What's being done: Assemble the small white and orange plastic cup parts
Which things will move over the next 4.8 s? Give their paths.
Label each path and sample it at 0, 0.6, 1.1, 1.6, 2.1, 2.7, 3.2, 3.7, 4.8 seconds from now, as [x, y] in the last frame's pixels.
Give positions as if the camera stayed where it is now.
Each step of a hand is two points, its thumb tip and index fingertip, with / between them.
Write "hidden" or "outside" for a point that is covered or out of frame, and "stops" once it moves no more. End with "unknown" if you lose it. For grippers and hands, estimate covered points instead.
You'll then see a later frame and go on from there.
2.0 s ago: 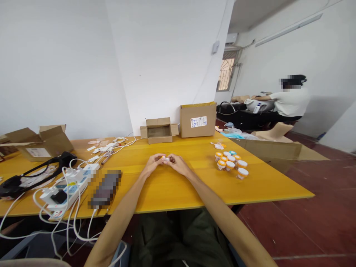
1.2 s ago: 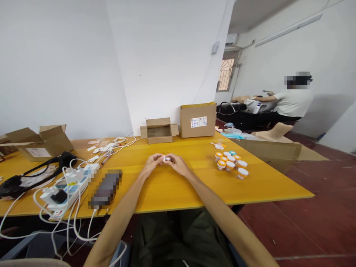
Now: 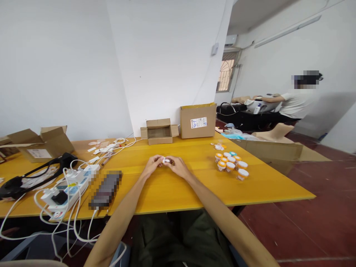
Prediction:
assembled white and orange cup: [166, 161] [167, 160] [167, 161] [167, 162] [167, 162] [170, 159] [196, 159] hidden [216, 164]
left hand: [165, 157]/[164, 162] [165, 158]/[165, 160] [166, 159]/[166, 161] [166, 160]/[165, 160] [167, 162]/[165, 160] [165, 162]/[164, 156] stops
right hand: [164, 164]/[162, 162] [164, 163]/[163, 161] [163, 163]/[163, 163] [163, 164]/[164, 163] [163, 165]/[163, 163] [168, 163]/[165, 158] [193, 159]/[192, 157] [210, 161]/[205, 160] [182, 150]/[188, 145]

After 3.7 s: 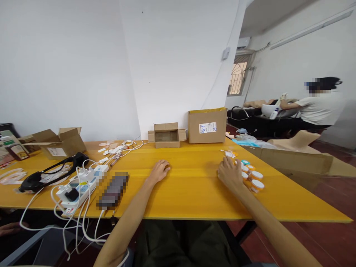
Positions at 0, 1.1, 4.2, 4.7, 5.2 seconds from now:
small white plastic clip: hidden [222, 151] hidden [208, 156] [187, 164]
right hand: [220, 168]/[215, 167] [190, 155]/[197, 150] unknown

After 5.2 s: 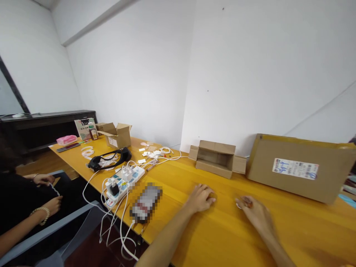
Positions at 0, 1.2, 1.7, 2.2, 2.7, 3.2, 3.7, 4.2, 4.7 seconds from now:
clear plastic cup: hidden [260, 203] [248, 201] [250, 199] stops
small white plastic clip: [239, 205] [226, 203] [221, 199] [217, 202] [215, 197] [212, 195] stops
left hand: [214, 200]/[215, 195] [224, 215]/[230, 207] [222, 211]/[225, 202] [217, 204]/[218, 204] [215, 199]/[217, 200] [211, 194]/[214, 196] [209, 194]/[212, 197] [208, 194]/[212, 196] [210, 197]/[213, 197]
right hand: [237, 196]/[239, 200] [248, 198]/[254, 197] [246, 201]/[242, 195] [248, 199]/[245, 194] [251, 200]/[251, 192] [267, 214]/[280, 222] [257, 226]/[257, 220] [257, 253]/[249, 239] [229, 248]/[225, 221]

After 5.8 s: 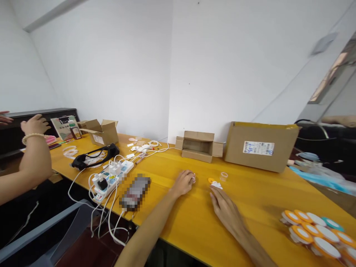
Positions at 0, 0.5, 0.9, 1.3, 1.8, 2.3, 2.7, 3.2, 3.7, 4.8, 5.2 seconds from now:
left hand: [192, 179]/[197, 180] [193, 181]/[197, 179] [195, 182]/[198, 180] [202, 188]/[207, 184] [207, 191]/[212, 187] [206, 191]/[211, 186] [208, 198]/[211, 195] [202, 188]/[204, 185] [196, 185]/[197, 184] [191, 180]/[195, 180] [191, 180]/[197, 178]
right hand: [211, 194]/[205, 187] [212, 193]/[205, 188] [215, 189]/[210, 185] [217, 189]/[214, 189] [214, 187]/[210, 184] [215, 187]/[212, 185] [216, 187]/[213, 185] [216, 188]/[211, 186] [213, 188]/[208, 182] [218, 189]/[214, 188] [221, 186]/[216, 185]

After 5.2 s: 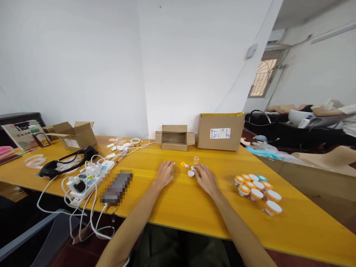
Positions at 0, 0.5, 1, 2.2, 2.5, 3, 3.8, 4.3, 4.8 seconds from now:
orange plastic lid: [182, 163] hidden hidden [176, 172] [178, 176] [178, 180] stops
small white plastic piece: [186, 165] [186, 165] [186, 165] [186, 165] [186, 165] [177, 179] hidden hidden [170, 168]
small white plastic piece: [192, 168] [192, 168] [192, 168] [184, 170] stops
left hand: [170, 170]/[176, 167] [182, 168]/[186, 166] [183, 168]/[184, 168] [177, 174]/[179, 172] [178, 180]/[181, 177] [178, 182]/[181, 180] [179, 180]/[180, 181] [179, 179]/[179, 181] [170, 168]/[172, 168]
right hand: [194, 169]/[191, 169] [193, 167]/[189, 167] [193, 166]/[191, 169] [188, 170]/[185, 173] [191, 172]/[189, 171] [190, 172]/[187, 172] [187, 169]/[183, 169] [195, 171]/[191, 170] [191, 169]/[187, 168]

